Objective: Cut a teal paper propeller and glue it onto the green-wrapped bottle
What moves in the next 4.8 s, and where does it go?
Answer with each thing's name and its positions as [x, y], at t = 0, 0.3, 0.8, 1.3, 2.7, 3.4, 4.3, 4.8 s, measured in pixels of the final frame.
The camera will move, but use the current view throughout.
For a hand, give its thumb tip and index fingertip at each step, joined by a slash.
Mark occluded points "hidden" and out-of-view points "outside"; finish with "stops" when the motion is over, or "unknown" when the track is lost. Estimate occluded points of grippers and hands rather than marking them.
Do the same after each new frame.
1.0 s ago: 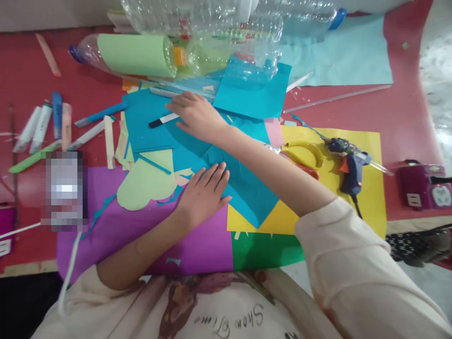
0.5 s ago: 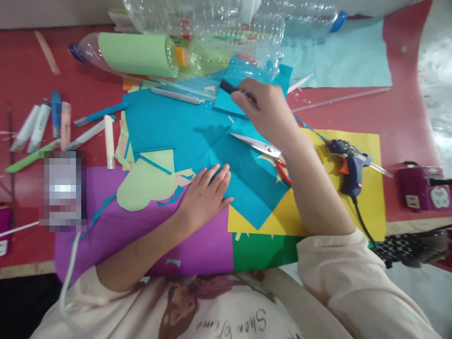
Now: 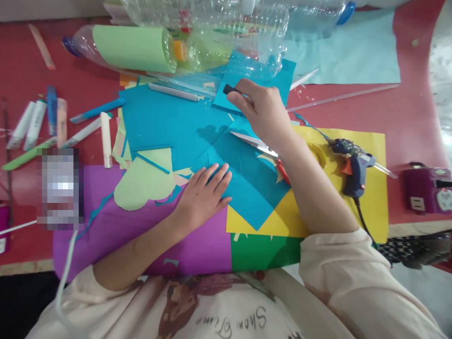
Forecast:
white marker pen: [247, 97] [262, 89] [295, 72] [248, 159] [240, 167] stops
black marker cap: [229, 90] [222, 115] [212, 112] stops
left hand: [229, 195]/[230, 174] [229, 195]/[230, 174] [227, 194]/[235, 175] [227, 196]/[236, 177] [213, 184]/[227, 177] [213, 184]/[227, 178] [211, 185]/[226, 179] [215, 187]/[228, 178]
right hand: [226, 95]/[234, 111] [228, 113]/[230, 114] [276, 91]/[262, 103] [236, 158]/[233, 154] [227, 172]/[232, 169] [228, 172]/[230, 168] stops

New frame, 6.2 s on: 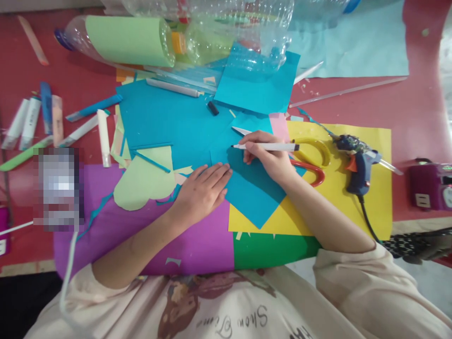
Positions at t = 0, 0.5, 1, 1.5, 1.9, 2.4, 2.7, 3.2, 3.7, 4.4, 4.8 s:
white marker pen: [267, 147] [262, 157] [259, 158] [260, 158] [265, 155] [266, 155] [262, 156] [266, 154] [270, 154] [276, 154] [280, 153]
right hand: [242, 143]/[240, 147] [239, 156]/[239, 158] [236, 157]/[236, 160] [238, 156]/[237, 159] [243, 152]/[244, 156] [244, 153]/[246, 156] [241, 154]/[243, 158] [246, 153]/[250, 156] [250, 152]/[251, 157] [254, 152]/[258, 158] [256, 151]/[259, 157]

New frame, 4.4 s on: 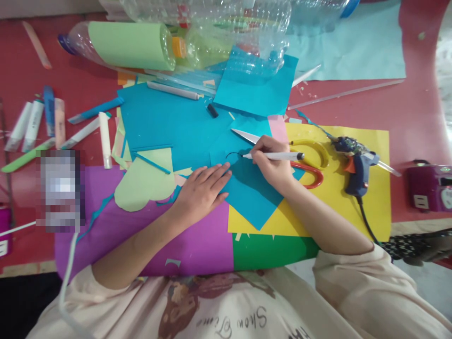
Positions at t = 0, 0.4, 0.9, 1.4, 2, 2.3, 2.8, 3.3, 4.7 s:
white marker pen: [275, 155] [278, 155] [248, 156] [240, 165] [241, 164] [246, 160] [248, 160] [251, 159] [256, 157]
left hand: [226, 191]/[231, 174] [227, 191]/[231, 173] [230, 199]/[230, 173] stops
right hand: [253, 154]/[257, 160] [255, 153]/[258, 159] [231, 152]/[231, 153] [225, 162]/[224, 166] [226, 160]/[226, 164] [229, 156]/[232, 161] [233, 155]/[236, 161] [234, 154]/[238, 160] [243, 153]/[245, 159]

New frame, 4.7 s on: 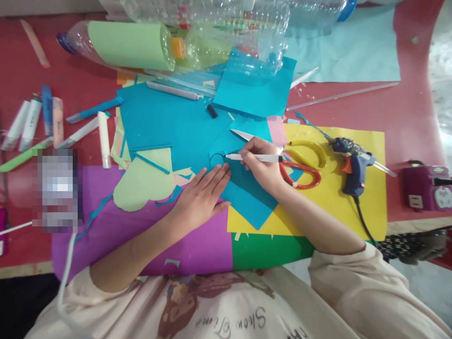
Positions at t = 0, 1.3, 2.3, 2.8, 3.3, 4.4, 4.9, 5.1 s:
white marker pen: [255, 157] [238, 108] [246, 174] [257, 166] [246, 174] [220, 150] [186, 117] [186, 117]
black marker cap: [212, 111] [211, 112] [217, 179] [208, 176] [210, 179] [188, 166] [193, 141] [193, 141]
left hand: [230, 201]/[231, 173] [231, 198]/[231, 172] [222, 185]/[218, 178] [220, 182]/[218, 173] [222, 186]/[219, 178] [196, 168]/[205, 155] [198, 164]/[195, 139] [201, 167]/[200, 144]
right hand: [242, 154]/[244, 159] [215, 119]/[221, 113] [220, 191]/[233, 180] [254, 156]/[247, 164] [237, 170]/[235, 174] [235, 172]/[234, 156] [232, 172]/[231, 149] [234, 170]/[232, 160]

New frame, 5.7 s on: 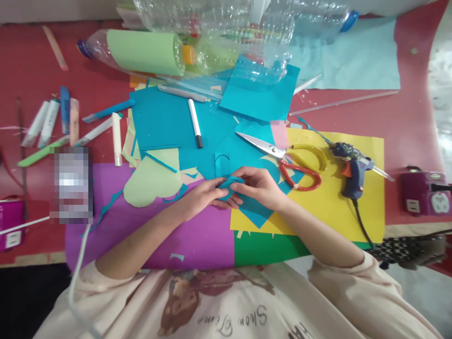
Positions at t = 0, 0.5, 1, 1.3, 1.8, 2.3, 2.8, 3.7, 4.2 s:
small teal paper piece: [230, 186] [210, 169] [212, 174] [211, 170] [216, 178] stops
scissors with red and yellow handles: [280, 153] [280, 153] [282, 153] [280, 153] [299, 190] [255, 223] [248, 214] [251, 214] [252, 215]
left hand: [233, 188]/[237, 190] [216, 167]/[224, 176] [217, 173]/[225, 183] [216, 172]/[225, 177] [225, 177]/[228, 186] [219, 172]/[218, 185] [220, 172]/[211, 190] [221, 174]/[217, 193] [220, 173]/[222, 191]
right hand: [231, 186]/[231, 184] [258, 152]/[256, 168] [294, 172]/[291, 151] [288, 170]/[282, 150] [295, 208]/[282, 192] [265, 235]/[252, 237] [252, 228]/[253, 235] [257, 228]/[249, 227] [260, 231]/[249, 225]

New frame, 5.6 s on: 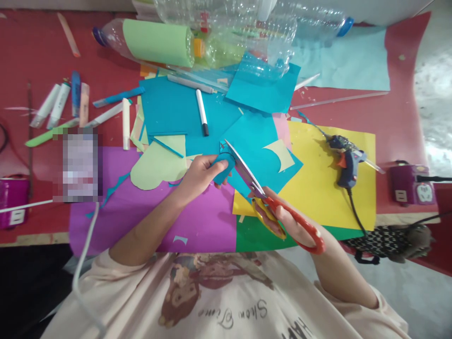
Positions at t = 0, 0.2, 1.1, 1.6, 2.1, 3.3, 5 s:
small teal paper piece: [224, 167] [224, 166] [223, 156] [212, 155] [214, 157] [213, 152] [213, 153]
scissors with red and yellow handles: hidden hidden [259, 191] [247, 192] [249, 190] [252, 191] [255, 194]
left hand: [229, 162]/[225, 179] [229, 162]/[226, 177] [226, 154]/[216, 162] [223, 155]/[218, 170] [225, 158]/[222, 174] [222, 155]/[216, 170] [220, 159]/[211, 172]

